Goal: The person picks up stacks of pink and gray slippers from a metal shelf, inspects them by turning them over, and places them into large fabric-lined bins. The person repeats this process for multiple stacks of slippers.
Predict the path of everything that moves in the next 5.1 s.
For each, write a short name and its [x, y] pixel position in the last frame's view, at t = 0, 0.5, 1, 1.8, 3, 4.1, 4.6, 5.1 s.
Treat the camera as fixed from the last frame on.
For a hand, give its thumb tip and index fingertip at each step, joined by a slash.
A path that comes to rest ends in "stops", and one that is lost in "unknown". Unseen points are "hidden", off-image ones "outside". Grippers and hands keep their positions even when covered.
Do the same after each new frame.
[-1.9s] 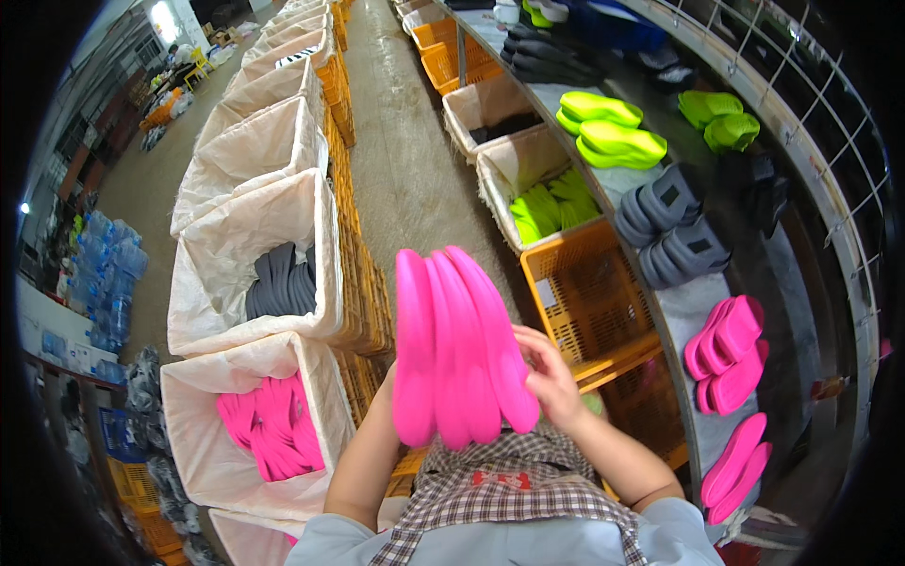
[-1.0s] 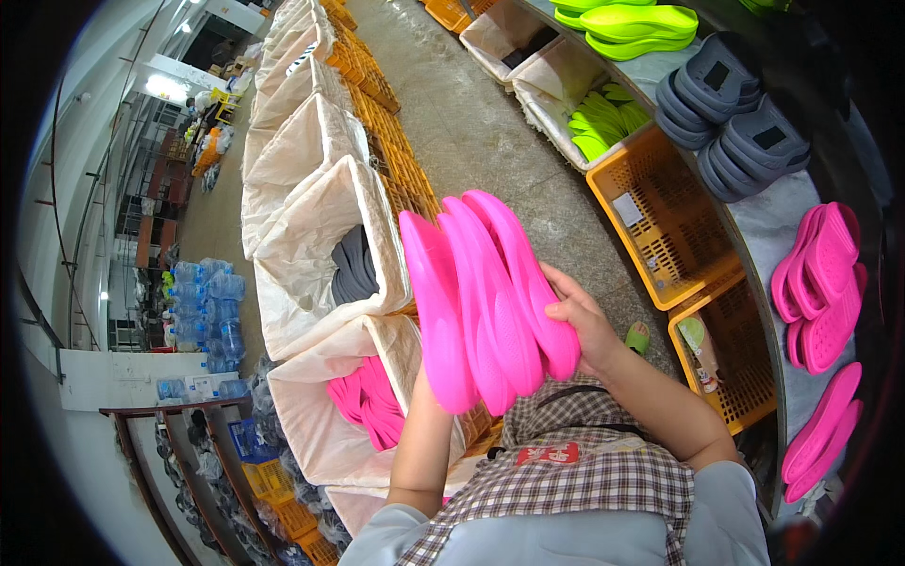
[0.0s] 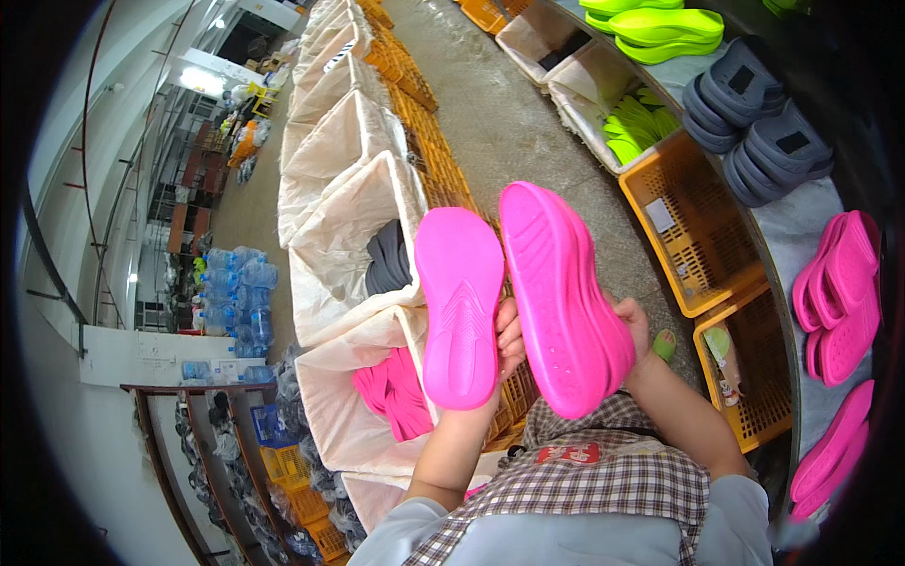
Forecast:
stack of pink slipper soles: [554, 301] [556, 303] [566, 320] [599, 289] [391, 387] [457, 393] hidden hidden
left hand: [471, 309]/[501, 293] [500, 290]/[503, 269] [529, 288]/[541, 279] [572, 275]/[596, 270] [374, 396]/[354, 398] [465, 394]/[440, 386] [358, 321]/[342, 323] [507, 175]/[488, 151]
right hand: [612, 308]/[572, 279] [612, 310]/[577, 276] [600, 314]/[583, 289] [864, 270]/[857, 291] [421, 389]/[409, 364] [475, 388]/[468, 383] [527, 227]/[525, 219] unknown

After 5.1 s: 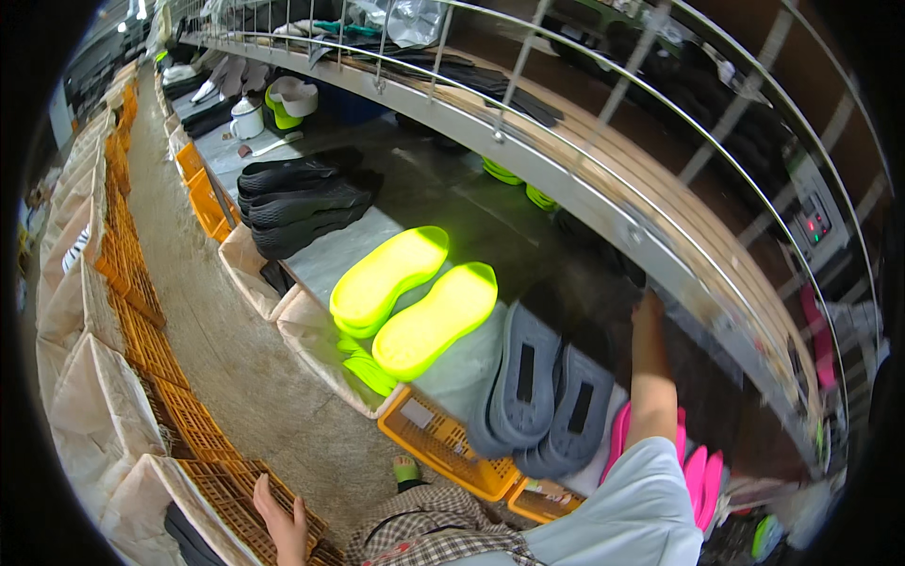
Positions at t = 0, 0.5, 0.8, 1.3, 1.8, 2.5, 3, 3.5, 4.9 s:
stack of gray slipper soles: [631, 246] [634, 250] [636, 252] [642, 330] [263, 386] [218, 414] [223, 418] [227, 417] [238, 422]
left hand: [294, 501]/[262, 479] [343, 487]/[318, 455] [335, 484]/[314, 451] [314, 465]/[306, 423] [207, 382]/[233, 363] [179, 411]/[205, 395] [184, 409]/[212, 393] [186, 415]/[214, 400] [207, 439]/[230, 424]
right hand: [642, 279]/[648, 279] [628, 275]/[636, 270] [649, 266]/[650, 261] [675, 387]/[654, 380] [312, 490]/[328, 429] [221, 483]/[235, 420] [218, 480]/[233, 420] [213, 472]/[240, 411] [265, 480]/[266, 430]

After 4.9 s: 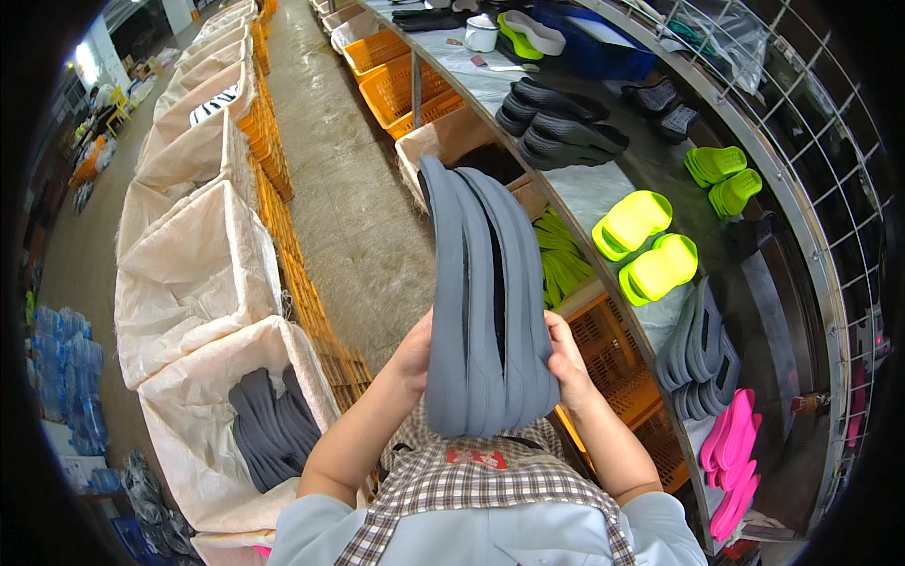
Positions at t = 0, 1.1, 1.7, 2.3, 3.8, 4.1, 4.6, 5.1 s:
stack of gray slipper soles: [484, 300] [532, 304] [524, 312] [485, 407] [204, 433] [230, 422] [226, 421] hidden
left hand: [460, 308]/[485, 299] [468, 316]/[497, 323] [483, 326]/[512, 333] [455, 360]/[429, 288] [228, 473]/[204, 463] [256, 457]/[230, 452] [241, 439]/[225, 444] [228, 355]/[208, 349]
right hand: [548, 356]/[529, 312] [721, 389]/[726, 384] [566, 349]/[572, 325] [505, 361]/[480, 364] [308, 432]/[293, 423] [313, 429]/[305, 426] [314, 434]/[306, 426] [482, 298]/[478, 281]

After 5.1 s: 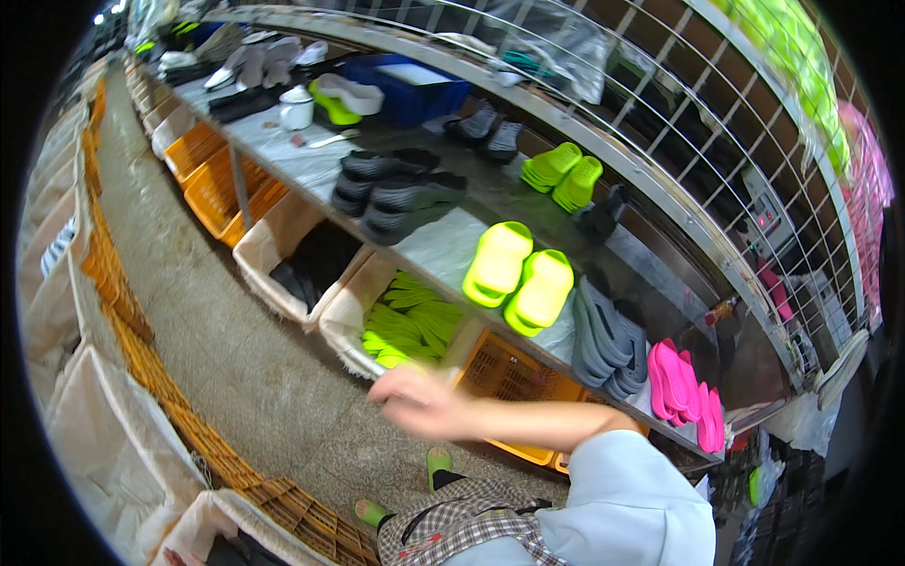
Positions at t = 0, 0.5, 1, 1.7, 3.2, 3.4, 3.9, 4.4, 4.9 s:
stack of gray slipper soles: [602, 215] [602, 215] [620, 223] [421, 351] [386, 430] [381, 430] [373, 419] [386, 412] [384, 407]
left hand: [189, 550]/[167, 549] [353, 434]/[307, 422] [405, 416]/[368, 386] [404, 349]/[394, 331] [341, 421]/[377, 391] [341, 423]/[376, 394] [354, 426]/[363, 396] [384, 435]/[373, 394] [391, 435]/[377, 395]
right hand: [397, 408]/[386, 394] [604, 241]/[606, 246] [636, 245]/[628, 243] [496, 421]/[510, 344] [437, 438]/[433, 418] [441, 428]/[429, 419] [447, 431]/[418, 386] [447, 465]/[417, 385] [454, 476]/[421, 387]

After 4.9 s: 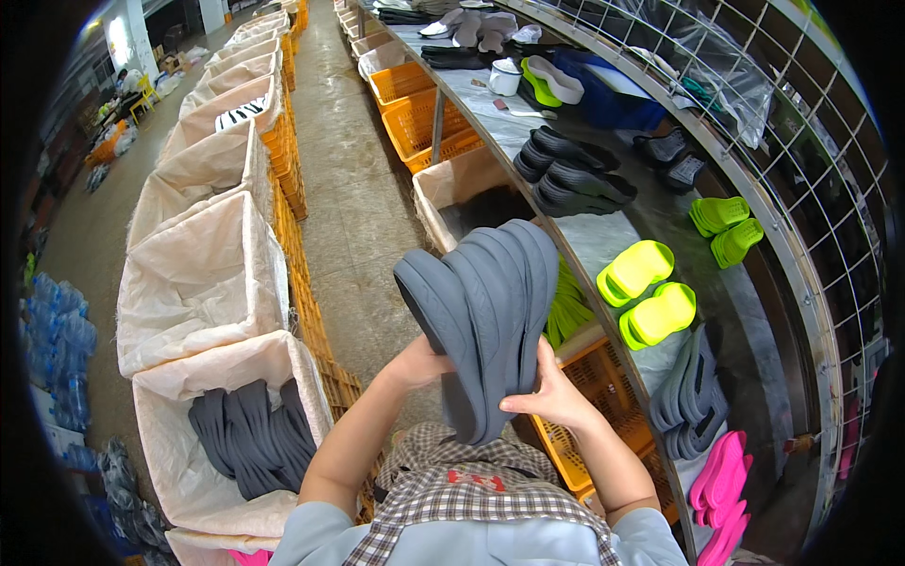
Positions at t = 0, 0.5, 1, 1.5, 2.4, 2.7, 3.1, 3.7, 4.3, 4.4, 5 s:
stack of gray slipper soles: [481, 323] [488, 355] [488, 368] [495, 384] [427, 333] [357, 324] [351, 245] [311, 119] [326, 46] [318, 44] [314, 26]
left hand: [472, 353]/[481, 319] [462, 343]/[479, 338] [461, 368]/[477, 358] [489, 370]/[508, 376] [411, 324]/[443, 325] [334, 321]/[361, 308] [330, 253]/[341, 247] [299, 116]/[295, 125] [309, 38]/[294, 41] [302, 35]/[297, 36] [298, 21]/[304, 27]
right hand: [498, 406]/[519, 327] [533, 356]/[520, 342] [523, 405]/[519, 358] [543, 402]/[550, 369] [474, 365]/[484, 330] [389, 316]/[395, 303] [369, 231]/[366, 233] [323, 115]/[321, 123] [330, 52]/[328, 62] [324, 47]/[322, 60] [315, 24]/[311, 36]

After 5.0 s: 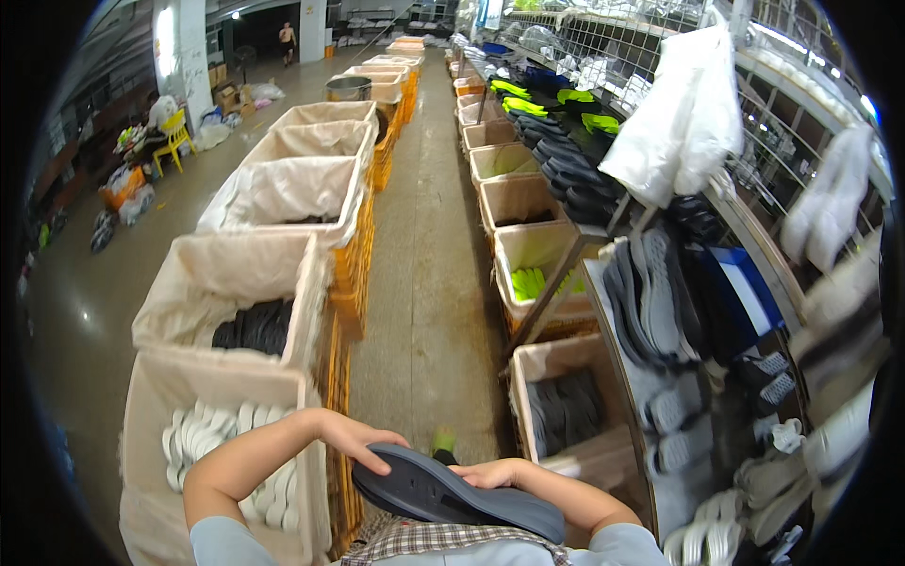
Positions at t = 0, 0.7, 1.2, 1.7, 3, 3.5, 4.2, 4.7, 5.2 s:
stack of gray slipper soles: [452, 495] [423, 208] [364, 94] [351, 76] [344, 76] [348, 78] [486, 162] [480, 234] [513, 395]
left hand: [386, 475]/[405, 450] [383, 201]/[383, 202] [357, 106]/[355, 114] [337, 78]/[332, 73] [329, 73]/[331, 71] [337, 67]/[337, 67] [466, 156]/[462, 162] [472, 213]/[458, 218] [502, 354]/[480, 356]
right hand: [459, 481]/[431, 480] [457, 184]/[453, 193] [487, 223]/[489, 227] [465, 160]/[467, 162] [450, 162]/[453, 165] [450, 199]/[454, 206] [386, 197]/[386, 206] [375, 201]/[372, 212] [402, 299]/[399, 316]

